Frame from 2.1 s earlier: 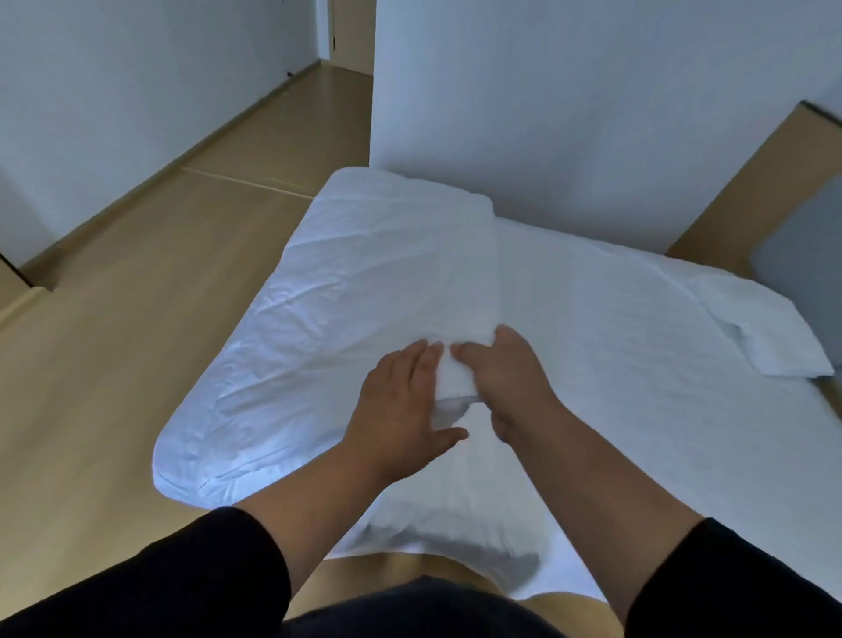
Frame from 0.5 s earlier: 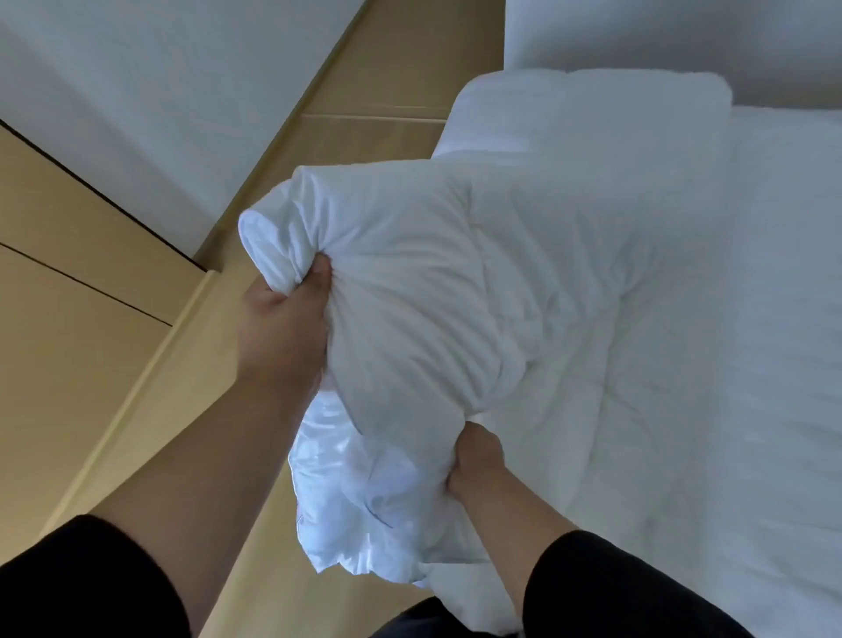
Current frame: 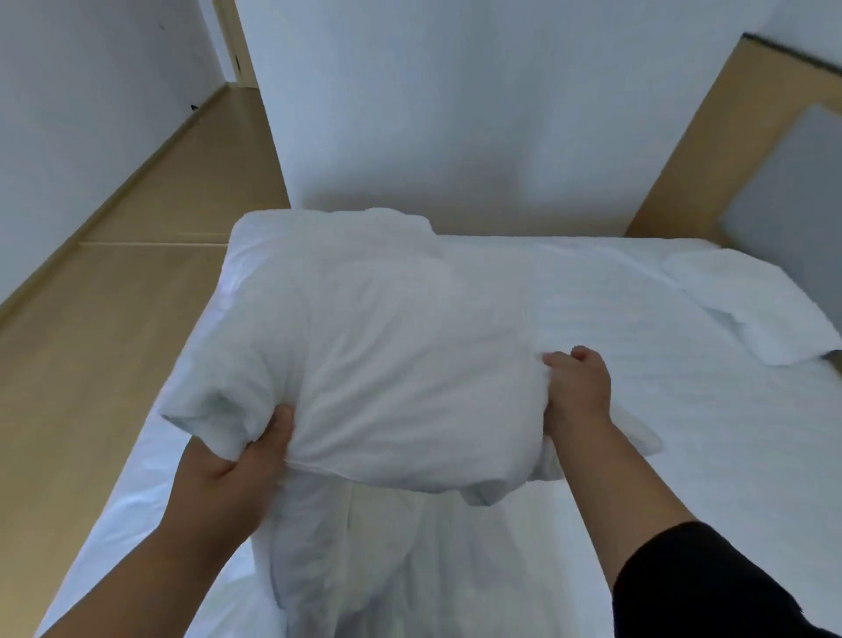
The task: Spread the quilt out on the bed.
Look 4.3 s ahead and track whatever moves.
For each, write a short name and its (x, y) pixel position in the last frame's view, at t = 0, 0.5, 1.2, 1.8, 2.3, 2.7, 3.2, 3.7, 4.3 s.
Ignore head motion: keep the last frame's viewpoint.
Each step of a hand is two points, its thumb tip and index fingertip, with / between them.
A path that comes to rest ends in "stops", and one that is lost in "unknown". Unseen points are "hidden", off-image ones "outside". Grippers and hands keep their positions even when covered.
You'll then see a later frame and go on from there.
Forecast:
white quilted duvet: (382, 368) (738, 384) (443, 311) stops
left hand: (294, 393)/(290, 389) (740, 585)/(709, 566) (608, 562)/(595, 557) outside unknown
right hand: (546, 363)/(561, 355) outside (790, 493)/(779, 482) outside outside outside outside outside outside

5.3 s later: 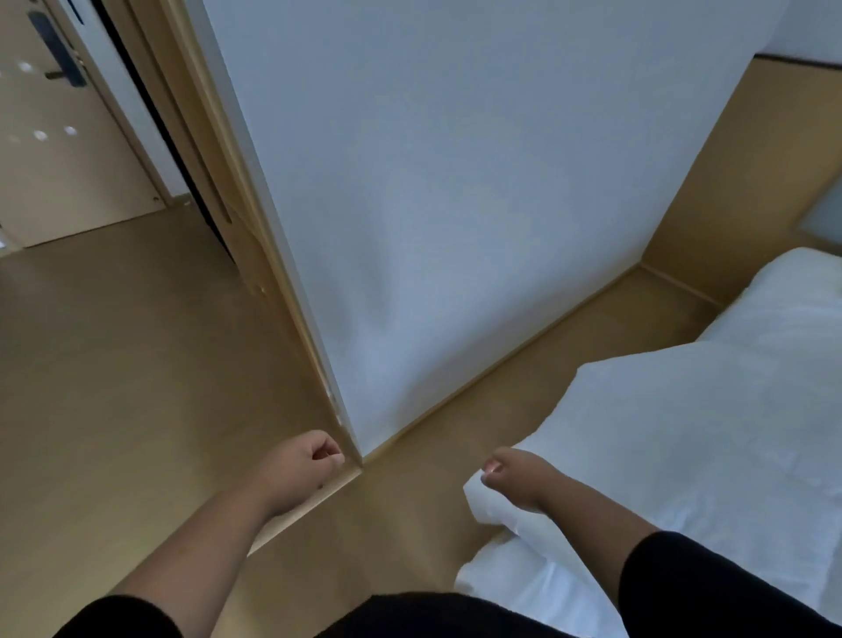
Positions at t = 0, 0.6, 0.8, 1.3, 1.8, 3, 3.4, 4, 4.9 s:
white quilted duvet: (710, 460) (710, 460) (710, 460) (710, 460) (710, 460) outside outside outside outside
left hand: (339, 459)/(340, 466) (441, 279)/(439, 285) (503, 266)/(500, 271) (649, 234)/(646, 237) (759, 299)/(756, 300) outside unknown
right hand: (490, 477)/(491, 480) (528, 328)/(531, 333) (567, 329)/(568, 337) (688, 309)/(686, 318) (770, 352)/(765, 363) (783, 301)/(780, 289) outside outside (793, 206)/(802, 218)

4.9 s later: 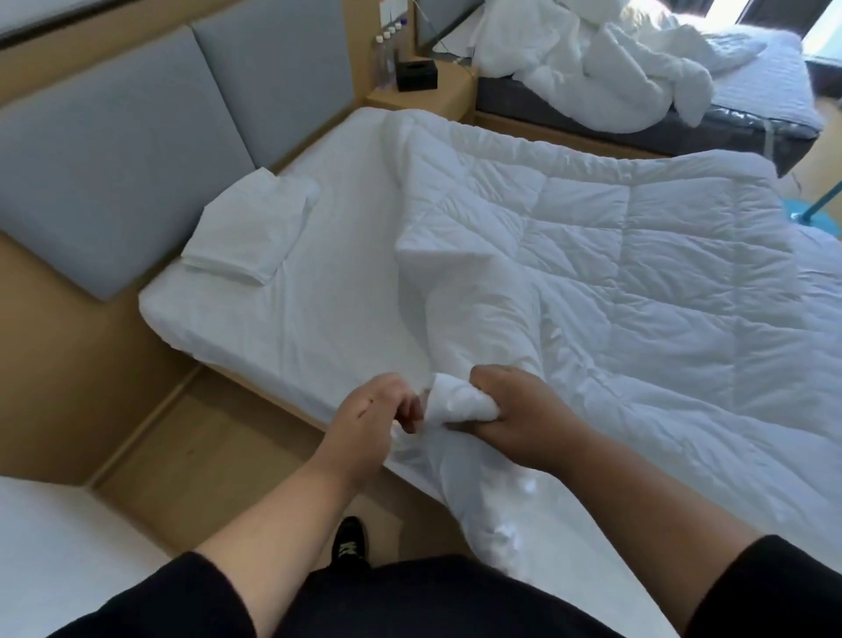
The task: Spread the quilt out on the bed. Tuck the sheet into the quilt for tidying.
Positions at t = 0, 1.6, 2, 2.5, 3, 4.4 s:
white quilted duvet: (599, 303) (381, 223) (330, 232) (320, 232) (381, 215) (381, 215)
white cover sheet: (250, 225) (250, 225) (250, 225) (250, 225) (250, 225) (224, 181)
right hand: (442, 420)/(482, 410) (161, 174)/(144, 173) (116, 299)/(118, 302) (223, 281)/(232, 285) (277, 247)/(282, 255) (243, 233)/(253, 238)

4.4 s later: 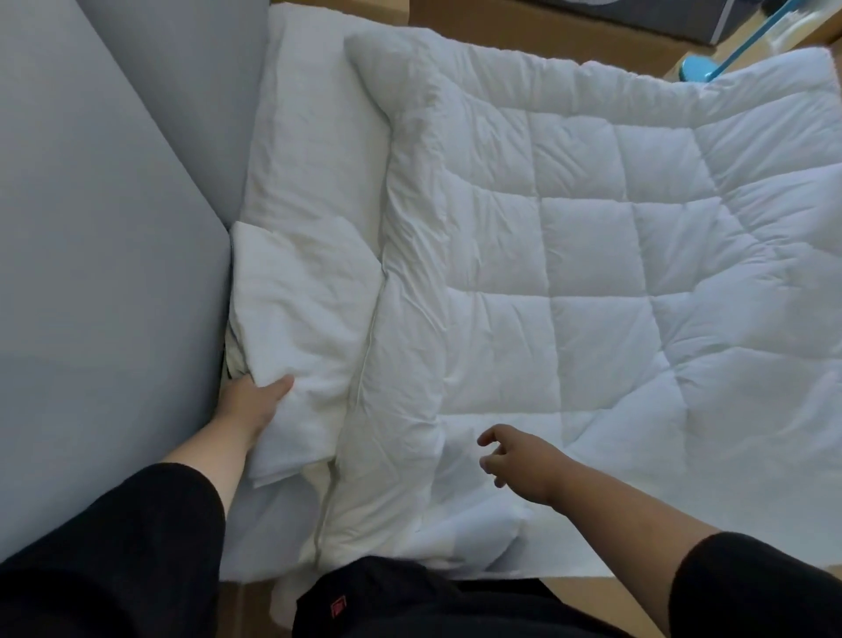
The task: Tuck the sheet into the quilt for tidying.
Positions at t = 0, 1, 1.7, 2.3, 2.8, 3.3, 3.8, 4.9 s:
white cover sheet: (300, 335) (652, 398) (539, 335) (657, 351) (616, 375) (624, 371) outside (637, 330)
left hand: (298, 372)/(280, 380) (711, 420)/(656, 319) (583, 371)/(557, 380) (482, 294)/(472, 286) (524, 440)/(504, 433) (524, 429)/(515, 427) (789, 76)/(702, 67) (600, 423)/(574, 398)
right hand: (486, 460)/(479, 445) (634, 340)/(618, 357) (590, 400)/(588, 360) (808, 381)/(784, 359) (684, 465)/(686, 470) (736, 409)/(738, 410) outside (730, 395)/(744, 393)

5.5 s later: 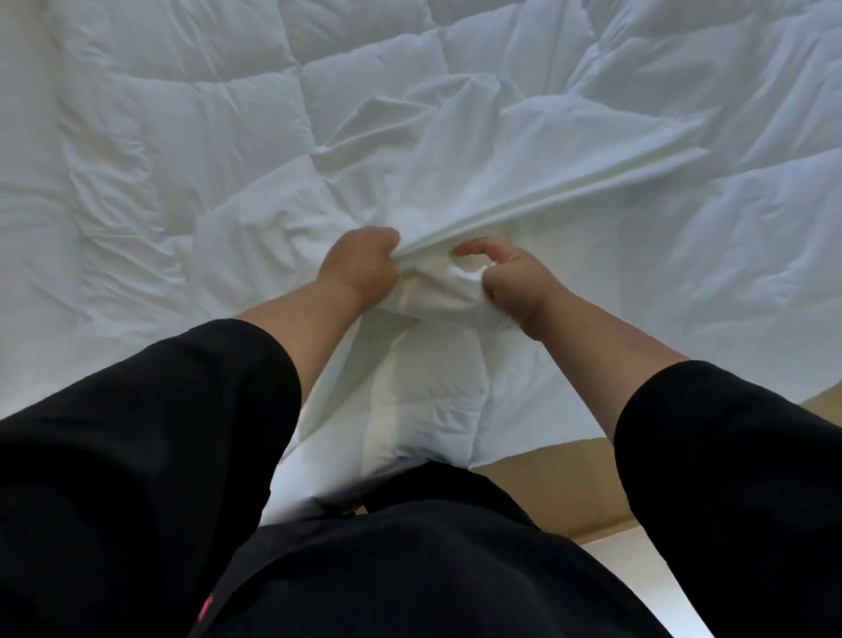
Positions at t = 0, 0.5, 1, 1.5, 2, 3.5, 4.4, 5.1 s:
white cover sheet: (434, 217) (402, 326) (396, 325) (341, 330) (331, 333) (382, 316) (325, 368) outside
left hand: (380, 261)/(387, 259) (23, 369)/(10, 368) (227, 380)/(218, 341) (198, 371)/(206, 367) (266, 299)/(278, 286) (332, 409)/(343, 363) (290, 408)/(273, 402) unknown
right hand: (491, 287)/(451, 261) (765, 318)/(733, 311) (503, 321)/(495, 307) (382, 280)/(390, 274) (269, 339)/(237, 338) (330, 460)/(325, 442) (340, 325)/(334, 295) unknown

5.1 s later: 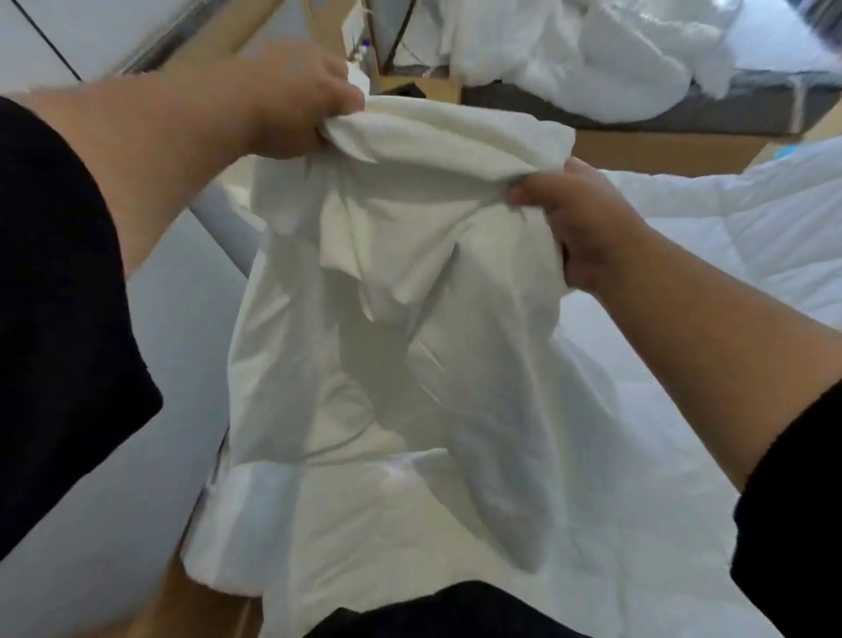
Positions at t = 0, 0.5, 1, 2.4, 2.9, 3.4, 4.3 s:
white cover sheet: (408, 303) (414, 361) (398, 366) (315, 380) (365, 374) (349, 392) (315, 407)
left hand: (309, 131)/(329, 121) (415, 361)/(411, 339) (485, 402)/(472, 391) (410, 364)/(389, 395) (401, 344)/(399, 371) (283, 324)/(313, 325) (326, 317)/(315, 315)
right hand: (505, 201)/(505, 173) (504, 304)/(518, 297) (484, 374)/(496, 359) (387, 384)/(396, 392) (386, 444)/(393, 443) (384, 428)/(412, 390) (334, 331)/(337, 313)

